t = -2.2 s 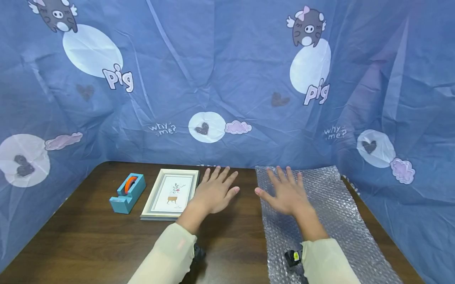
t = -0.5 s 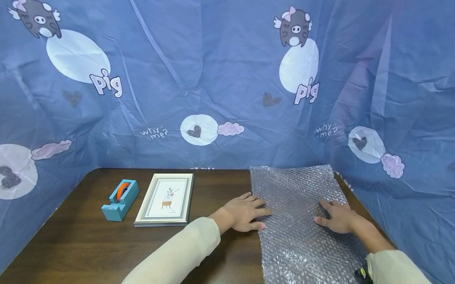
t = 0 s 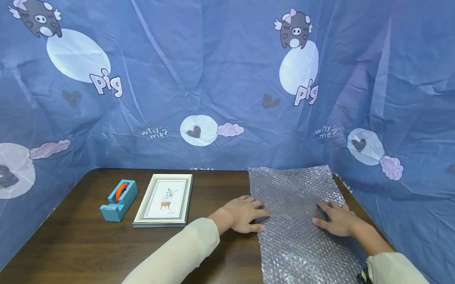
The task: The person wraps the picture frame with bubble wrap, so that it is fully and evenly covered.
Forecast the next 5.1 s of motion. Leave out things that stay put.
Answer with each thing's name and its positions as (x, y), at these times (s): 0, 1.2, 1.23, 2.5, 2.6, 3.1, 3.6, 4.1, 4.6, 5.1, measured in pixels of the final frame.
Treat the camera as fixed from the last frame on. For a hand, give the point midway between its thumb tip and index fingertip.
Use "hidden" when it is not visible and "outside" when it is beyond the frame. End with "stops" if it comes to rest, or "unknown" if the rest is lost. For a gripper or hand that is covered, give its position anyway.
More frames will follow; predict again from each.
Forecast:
clear bubble wrap sheet: (303, 222) (286, 217) (286, 217) (272, 214) (271, 214) (262, 215) (255, 215) stops
left hand: (264, 217) (256, 227) (255, 227) (237, 218) (235, 216) (227, 219) (219, 222) stops
right hand: (309, 207) (295, 204) (294, 204) (270, 200) (270, 200) (262, 199) (256, 198) (262, 197) (286, 199) (301, 202)

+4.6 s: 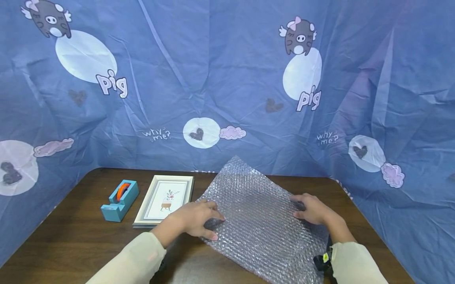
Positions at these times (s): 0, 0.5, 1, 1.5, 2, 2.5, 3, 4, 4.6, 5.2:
left hand: (220, 225) (219, 224) (219, 224) (215, 212) (196, 187) (177, 176) (174, 175) (174, 176) (175, 173) (172, 166)
right hand: (286, 203) (301, 207) (304, 208) stops

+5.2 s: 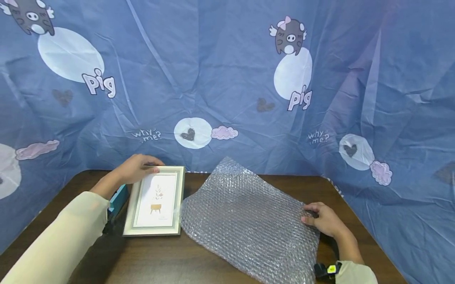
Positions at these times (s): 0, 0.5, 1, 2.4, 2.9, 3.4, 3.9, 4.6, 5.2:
cream picture frame with plant print: (156, 200) (157, 195) (172, 190) (247, 210) (253, 216) (253, 220) (258, 222) stops
left hand: (163, 167) (168, 159) (184, 150) (248, 173) (249, 181) (248, 187) (248, 189) (250, 192) (238, 195)

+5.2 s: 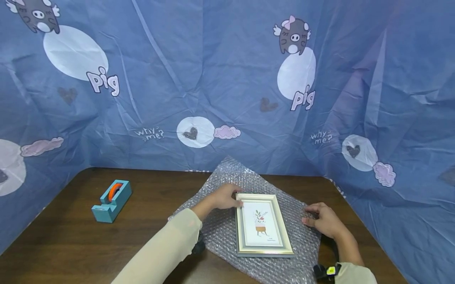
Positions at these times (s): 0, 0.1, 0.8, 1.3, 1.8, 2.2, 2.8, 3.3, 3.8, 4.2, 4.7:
right hand: (297, 211) (297, 211) (305, 207) (306, 207) (299, 201) (284, 196) (256, 199) (250, 209) (250, 213) (255, 203) (267, 206)

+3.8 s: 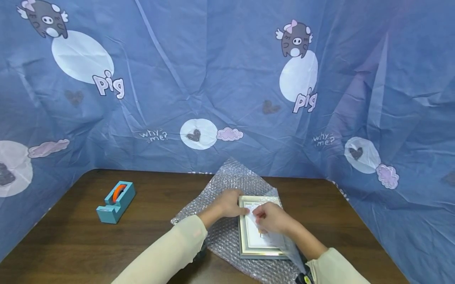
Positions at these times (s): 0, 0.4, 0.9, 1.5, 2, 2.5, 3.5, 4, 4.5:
clear bubble wrap sheet: (251, 223) (251, 223) (252, 223) (251, 223) (251, 223) (251, 223) (254, 223) (261, 223) (264, 225)
left hand: (243, 202) (242, 202) (242, 200) (242, 197) (217, 195) (191, 202) (210, 202) (249, 195) (271, 209)
right hand: (253, 215) (258, 205) (269, 208) (267, 212) (267, 212) (267, 213) (267, 213) (267, 212) (272, 209)

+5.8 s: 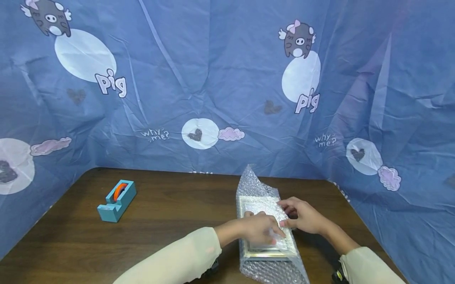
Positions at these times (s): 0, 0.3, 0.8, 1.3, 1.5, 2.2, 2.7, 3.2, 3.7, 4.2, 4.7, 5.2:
clear bubble wrap sheet: (265, 226) (265, 226) (261, 226) (257, 226) (257, 226) (258, 226) (258, 227) (258, 230) (259, 231) stops
cream picture frame with plant print: (266, 226) (266, 226) (260, 226) stops
left hand: (275, 237) (272, 239) (266, 240) (236, 190) (232, 190) (232, 192) (232, 194) (235, 194) (234, 195) (234, 194) (233, 209) (241, 210)
right hand: (273, 209) (273, 210) (268, 214) (264, 215) (265, 214) (266, 212) (266, 205) (262, 191) (260, 200) stops

